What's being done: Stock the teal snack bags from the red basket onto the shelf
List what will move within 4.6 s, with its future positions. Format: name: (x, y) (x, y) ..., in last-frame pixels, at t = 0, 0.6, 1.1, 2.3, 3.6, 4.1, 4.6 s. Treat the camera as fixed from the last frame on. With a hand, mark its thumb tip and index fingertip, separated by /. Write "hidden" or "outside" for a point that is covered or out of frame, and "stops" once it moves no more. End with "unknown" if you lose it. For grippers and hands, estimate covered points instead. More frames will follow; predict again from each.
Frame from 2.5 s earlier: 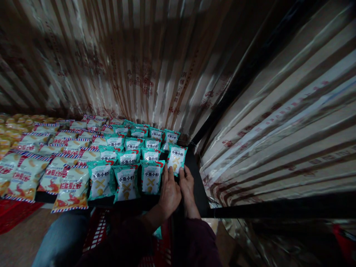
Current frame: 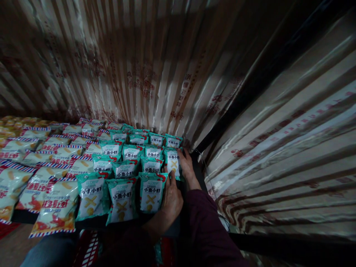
left hand: (174, 191)/(173, 171) (174, 190)/(173, 171) (176, 185)/(174, 170) (180, 196)/(180, 182) (174, 250)/(174, 221) (166, 253)/(168, 227) (158, 242)/(163, 220)
right hand: (178, 149)/(179, 147) (184, 158)/(184, 156) (181, 161)/(180, 158) (183, 173)/(183, 167) (172, 216)/(171, 203) (163, 217)/(162, 204) (158, 214)/(158, 201)

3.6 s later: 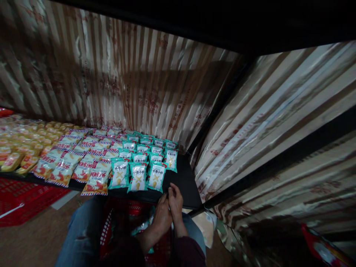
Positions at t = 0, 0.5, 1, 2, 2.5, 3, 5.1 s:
left hand: (172, 206)/(172, 193) (167, 206)/(168, 196) (162, 201)/(165, 192) (153, 202)/(160, 193) (153, 195)/(156, 181) (154, 193)/(158, 180) unknown
right hand: (171, 189)/(170, 184) (165, 189)/(164, 184) (162, 186)/(161, 182) (161, 190)/(162, 184) (164, 177)/(163, 173) (161, 177)/(159, 174) unknown

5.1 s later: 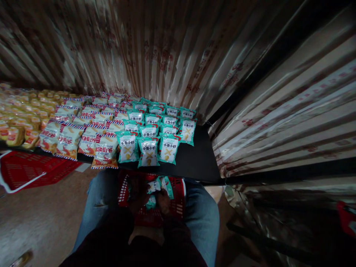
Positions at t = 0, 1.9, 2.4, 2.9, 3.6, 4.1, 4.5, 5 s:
teal snack bag: hidden (160, 199) (163, 204) (164, 204) (166, 206) (167, 205) (166, 203) (165, 200)

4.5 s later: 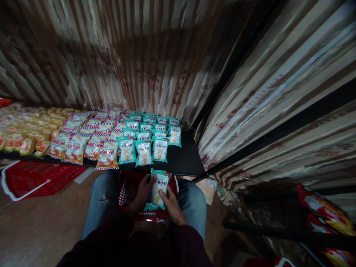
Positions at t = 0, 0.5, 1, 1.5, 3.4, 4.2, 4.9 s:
teal snack bag: (160, 188) (159, 188) (158, 188) (158, 190) (158, 191) stops
right hand: (161, 190)/(158, 181) (159, 191)/(158, 183) (160, 193)/(158, 184) (161, 194)/(159, 184) (166, 195)/(162, 189) (164, 189)/(162, 186) (166, 187)/(165, 185)

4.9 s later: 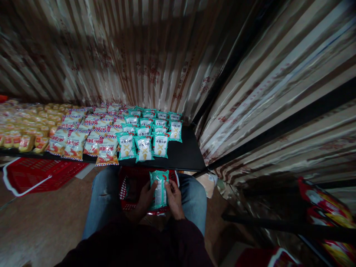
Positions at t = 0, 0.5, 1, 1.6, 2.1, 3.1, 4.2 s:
teal snack bag: (159, 189) (157, 188) (160, 189) (165, 188) (168, 185) (175, 173) (179, 170)
left hand: (158, 181)/(160, 181) (155, 180)/(156, 182) (154, 189)/(154, 189) (158, 188)/(156, 187) (165, 189)/(161, 186) (167, 179)/(168, 175) (168, 177)/(170, 171)
right hand: (166, 182)/(165, 181) (166, 188)/(165, 183) (156, 195)/(158, 187) (166, 192)/(167, 183) (171, 188)/(172, 178) (178, 180)/(179, 173) (182, 176)/(181, 168)

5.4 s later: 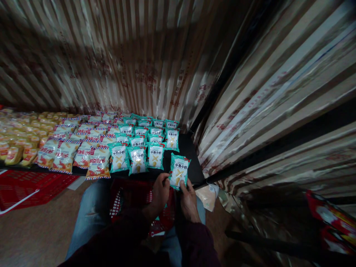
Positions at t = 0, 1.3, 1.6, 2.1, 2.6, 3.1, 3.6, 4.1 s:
teal snack bag: (179, 172) (181, 155) (180, 151) (176, 148) (173, 146) stops
left hand: (167, 180)/(170, 177) (174, 174)/(173, 161) (175, 169)/(174, 158) (174, 165)/(172, 155) (174, 164)/(172, 154) (174, 161)/(171, 153) (174, 160)/(171, 151) (175, 158)/(172, 150)
right hand: (181, 180)/(182, 173) (183, 163)/(185, 158) (182, 159)/(183, 155) (179, 154)/(179, 150) (178, 152)/(178, 150) (177, 154)/(177, 152) (181, 145)/(181, 142) (179, 144)/(177, 143)

